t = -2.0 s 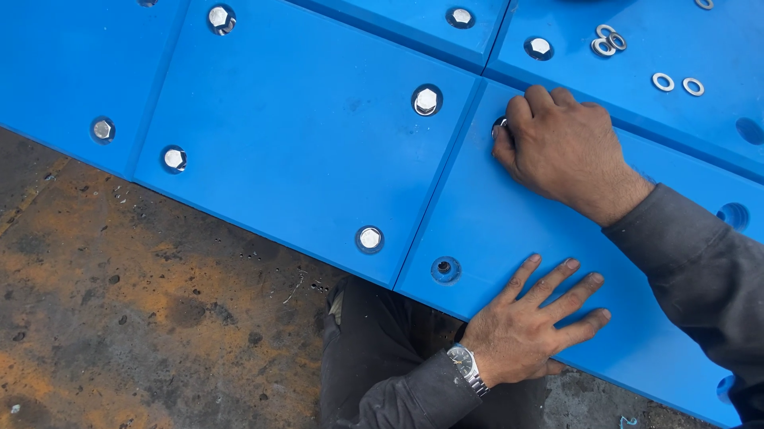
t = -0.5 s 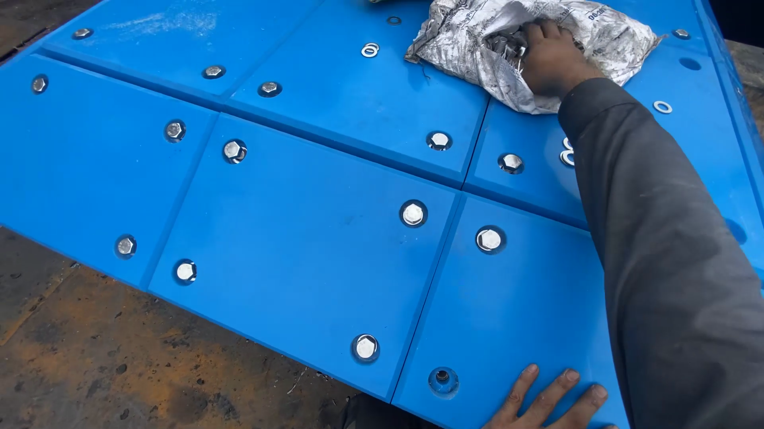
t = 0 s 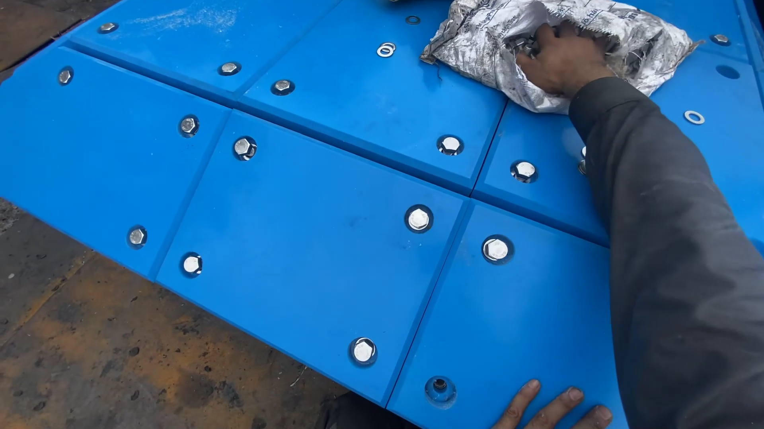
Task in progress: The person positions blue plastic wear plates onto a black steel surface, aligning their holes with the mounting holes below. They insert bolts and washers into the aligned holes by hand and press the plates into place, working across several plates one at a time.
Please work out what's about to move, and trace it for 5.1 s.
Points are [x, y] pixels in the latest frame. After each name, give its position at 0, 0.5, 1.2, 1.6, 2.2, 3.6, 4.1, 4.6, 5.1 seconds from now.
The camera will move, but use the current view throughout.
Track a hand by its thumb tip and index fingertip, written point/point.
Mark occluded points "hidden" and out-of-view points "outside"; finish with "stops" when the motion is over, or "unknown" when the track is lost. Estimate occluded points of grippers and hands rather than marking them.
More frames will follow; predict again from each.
steel hex bolt: hidden hidden hidden [651, 221] [651, 221] outside outside outside outside
steel hex bolt: hidden hidden [633, 197] [620, 210] stops
flat steel washer: hidden hidden hidden [706, 226] outside hidden hidden hidden hidden
right hand: [521, 58]/[540, 31] [550, 49]/[564, 52] [611, 205]/[628, 173] [699, 223]/[707, 206] [762, 361]/outside outside outside [751, 352]/outside outside

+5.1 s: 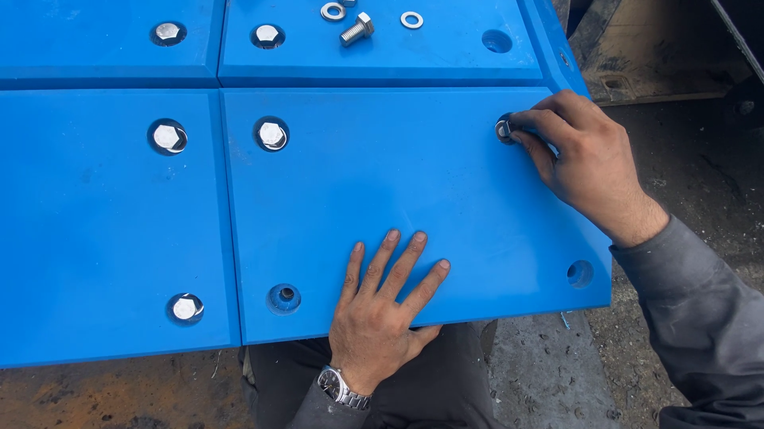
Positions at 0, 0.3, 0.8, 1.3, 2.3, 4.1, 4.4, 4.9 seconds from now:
steel hex bolt: [356, 30] [356, 30] [356, 30] [356, 30] [356, 30] hidden [297, 243] [283, 267]
flat steel washer: [333, 12] [333, 12] [333, 12] hidden hidden hidden [286, 261] [262, 293]
left hand: [442, 335]/[448, 271] [443, 337]/[448, 271] [443, 335]/[446, 270] [443, 333]/[448, 268] [442, 332]/[445, 267] [437, 332]/[435, 260] [436, 318]/[435, 254] [426, 310]/[426, 252]
right hand: [517, 143]/[518, 126] [516, 144]/[516, 122] [507, 142]/[518, 121] [501, 131]/[533, 124] [500, 133]/[533, 133] unknown

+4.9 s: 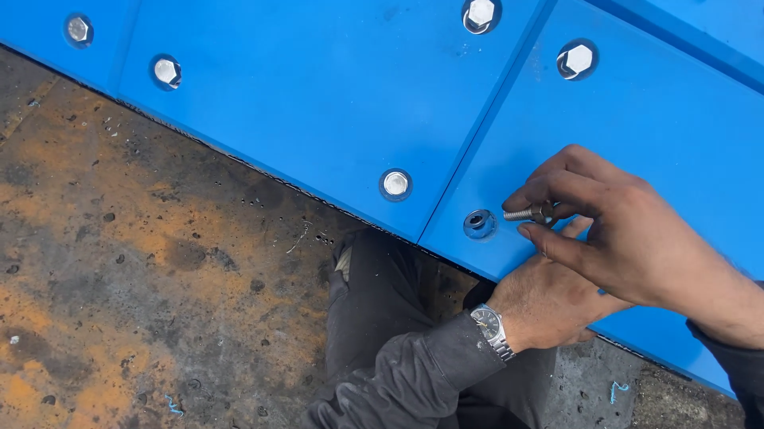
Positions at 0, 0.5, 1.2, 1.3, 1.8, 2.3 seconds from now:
steel hex bolt: [531, 214] [485, 222] [487, 222] [485, 220] [489, 224] [501, 236]
left hand: [588, 335]/[644, 287] [642, 317]/[676, 276] [643, 333]/[674, 277] [645, 331]/[674, 272] [646, 324]/[678, 278] [645, 325]/[662, 276]
right hand: [525, 240]/[519, 210] [510, 261]/[489, 225] [510, 244]/[499, 215] [505, 237]/[505, 217] [521, 239]/[518, 210] [515, 273]/[512, 227]

